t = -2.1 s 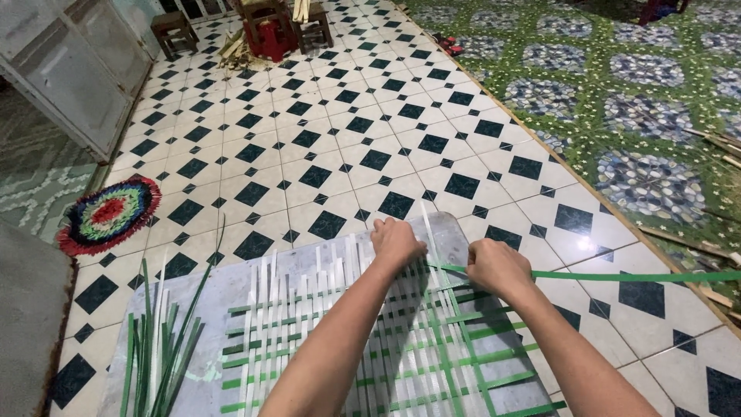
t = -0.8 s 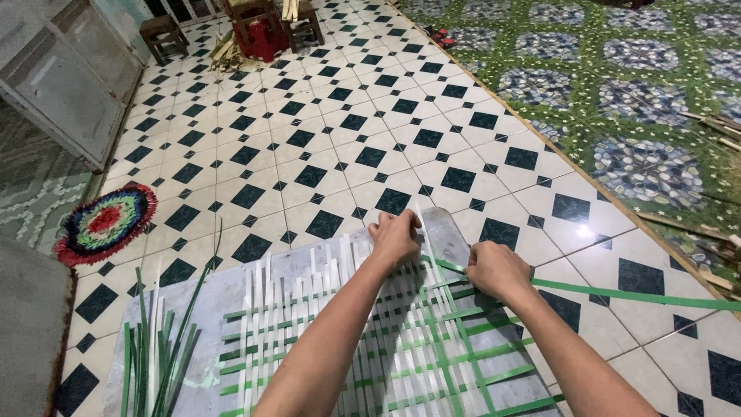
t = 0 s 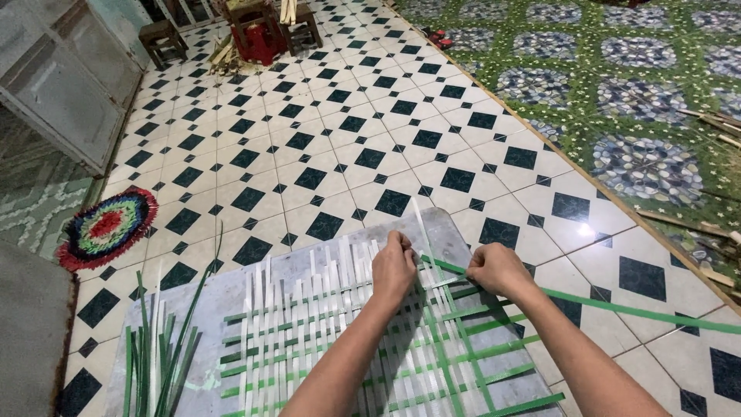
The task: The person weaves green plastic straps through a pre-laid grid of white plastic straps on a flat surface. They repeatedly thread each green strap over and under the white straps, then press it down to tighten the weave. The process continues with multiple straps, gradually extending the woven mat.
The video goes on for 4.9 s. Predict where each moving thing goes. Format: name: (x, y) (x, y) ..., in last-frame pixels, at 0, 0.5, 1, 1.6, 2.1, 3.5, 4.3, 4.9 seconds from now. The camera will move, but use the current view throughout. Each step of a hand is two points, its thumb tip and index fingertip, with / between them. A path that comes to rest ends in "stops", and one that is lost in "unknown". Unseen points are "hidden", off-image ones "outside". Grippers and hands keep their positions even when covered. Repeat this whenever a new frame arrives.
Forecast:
long green plastic strap: (579, 300) (577, 260) (563, 228) (558, 226) (547, 226) (554, 239) (547, 240) (547, 250)
left hand: (411, 252)/(409, 248) (405, 259)/(413, 244) (390, 256)/(398, 237) (403, 262)/(402, 246) (401, 266)/(406, 249) (398, 266)/(400, 244) (384, 262)/(388, 234) (395, 257)/(389, 240)
right hand: (470, 275)/(471, 278) (457, 254)/(458, 256) (455, 248)/(450, 249) (454, 246)/(448, 246) (447, 246)/(440, 249) (449, 250)/(446, 251) (441, 252)/(437, 252) (452, 257)/(442, 251)

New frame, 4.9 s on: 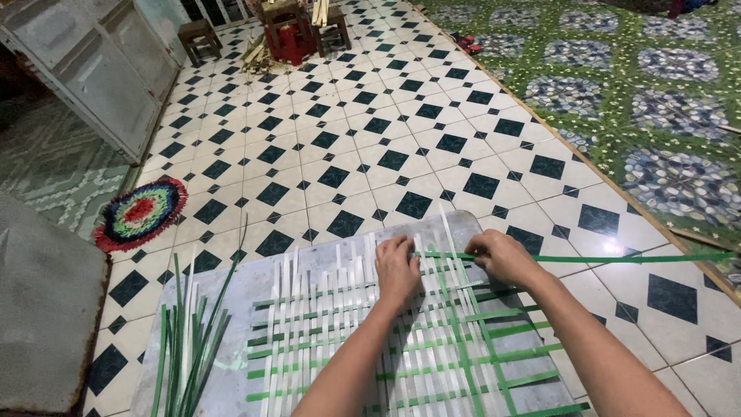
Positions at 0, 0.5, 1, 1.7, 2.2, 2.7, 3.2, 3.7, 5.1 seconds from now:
long green plastic strap: (574, 259) (576, 253) (575, 251) (573, 251) (564, 251) (569, 259) (572, 248) (569, 243) (567, 238)
left hand: (417, 257)/(412, 241) (414, 264)/(413, 237) (423, 244)/(416, 237) (421, 251)/(415, 238) (417, 262)/(414, 258) (410, 265)/(407, 266) (413, 263)/(410, 264) (412, 264)/(411, 263) (402, 256)/(397, 243)
right hand: (475, 261)/(465, 254) (476, 258)/(471, 258) (474, 259)/(471, 260) (473, 260)/(472, 262) (475, 261)/(473, 261) (475, 263)/(471, 263) (476, 264)/(467, 259) (470, 264)/(461, 258) (493, 249)/(510, 257)

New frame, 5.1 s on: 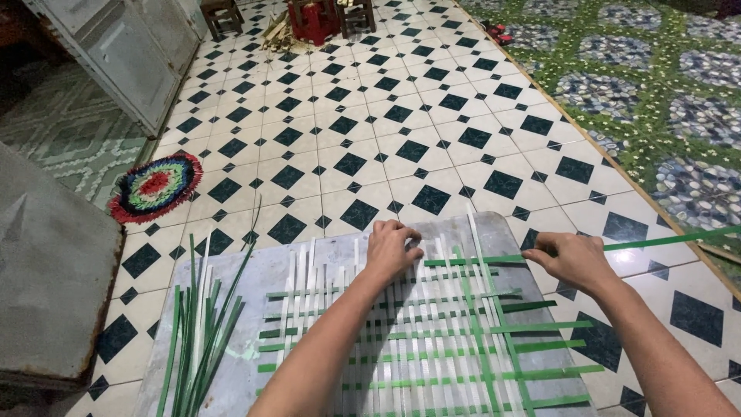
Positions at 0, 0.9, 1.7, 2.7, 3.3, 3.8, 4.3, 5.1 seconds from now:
long green plastic strap: (607, 248) (603, 250) (607, 267) (600, 253) (596, 255) (594, 251) (589, 252) (585, 254)
left hand: (423, 252)/(419, 237) (426, 250)/(420, 240) (422, 248)/(417, 241) (412, 251)/(419, 233) (403, 249)/(405, 244) (409, 250)/(413, 232) (402, 254)/(410, 234) (402, 258)/(404, 257)
right hand: (523, 253)/(540, 262) (519, 255)/(535, 264) (522, 260)/(533, 272) (515, 254)/(528, 267) (515, 254)/(530, 267) (515, 254)/(530, 264) (510, 254)/(524, 267) (514, 255)/(521, 267)

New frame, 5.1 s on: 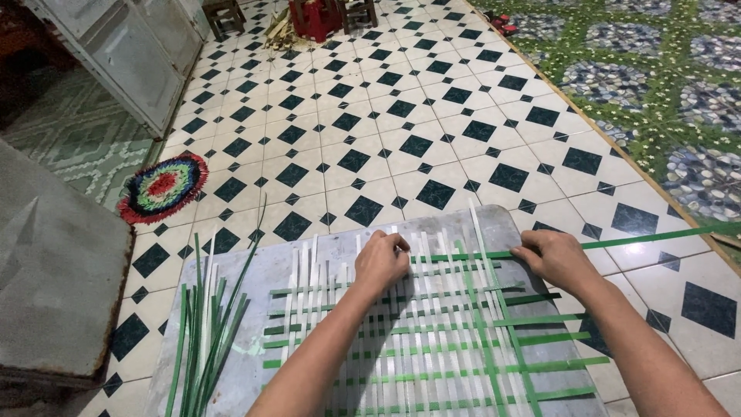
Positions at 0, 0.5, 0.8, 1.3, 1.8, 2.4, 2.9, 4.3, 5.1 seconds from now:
long green plastic strap: (588, 246) (587, 244) (589, 245) (589, 245) (594, 244) (602, 239) (600, 245) (583, 244) (549, 250)
left hand: (403, 254)/(405, 252) (403, 256)/(404, 248) (405, 259)/(407, 251) (402, 262)/(405, 257) (389, 264)/(399, 248) (403, 240)/(404, 232) (396, 240)/(393, 233) (377, 260)/(400, 246) (376, 228)/(373, 230)
right hand: (516, 248)/(523, 260) (513, 248)/(522, 259) (513, 248)/(526, 258) (512, 245)/(523, 258) (516, 247)/(517, 241) (528, 251)/(529, 249) (527, 254)/(528, 253) (515, 253)/(515, 253) (512, 257)/(514, 255)

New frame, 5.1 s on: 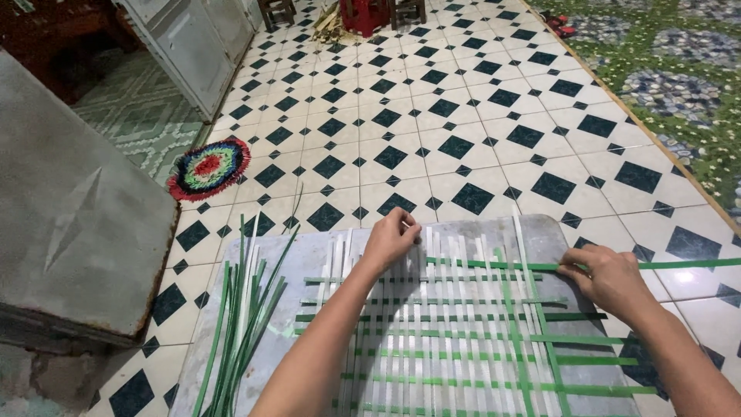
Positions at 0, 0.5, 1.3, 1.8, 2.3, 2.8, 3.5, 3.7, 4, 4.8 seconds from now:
long green plastic strap: (602, 268) (604, 265) (601, 263) (600, 261) (594, 261) (591, 261) (594, 262) (594, 263) (592, 263) (577, 259)
left hand: (419, 225)/(414, 227) (408, 254)/(416, 246) (418, 269)/(421, 253) (407, 270)/(416, 265) (411, 257)/(412, 255) (409, 244)/(408, 232) (410, 240)/(411, 238) (404, 238)/(407, 242) (398, 246)/(414, 248) (391, 262)/(409, 253)
right hand: (559, 271)/(561, 268) (559, 270)/(551, 258) (566, 265)/(563, 262) (561, 265)/(554, 263) (561, 262)/(554, 262) (560, 263)/(552, 263) (562, 261)/(554, 265) (560, 262)/(556, 266) (559, 264)/(554, 264) (538, 262)/(536, 259)

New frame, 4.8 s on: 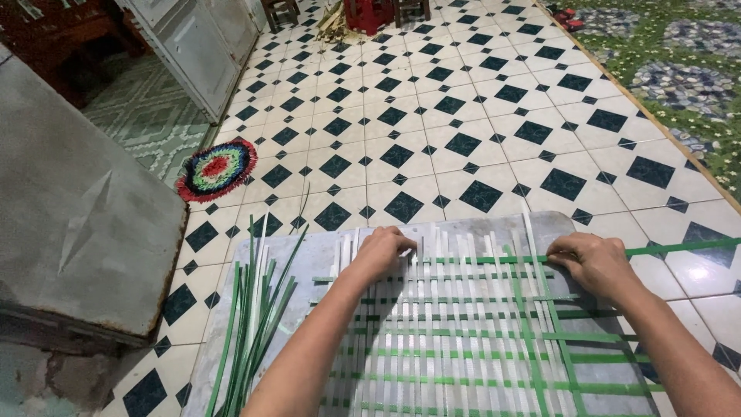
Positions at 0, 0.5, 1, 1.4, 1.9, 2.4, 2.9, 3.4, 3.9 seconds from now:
long green plastic strap: (591, 255) (596, 261) (603, 267) (605, 266) (602, 265) (605, 265) (594, 261) stops
left hand: (401, 260)/(419, 251) (421, 257)/(424, 248) (420, 259)/(426, 251) (427, 261)/(430, 256) (416, 249)/(417, 251) (410, 254)/(416, 253) (411, 259)/(420, 259) (402, 262)/(410, 259) (415, 261)/(414, 261)
right hand: (551, 258)/(548, 256) (562, 264)/(559, 261) (578, 267)/(573, 267) (576, 266)/(574, 267) (573, 264)/(570, 264) (573, 265)/(571, 263) (559, 266)/(556, 260) stops

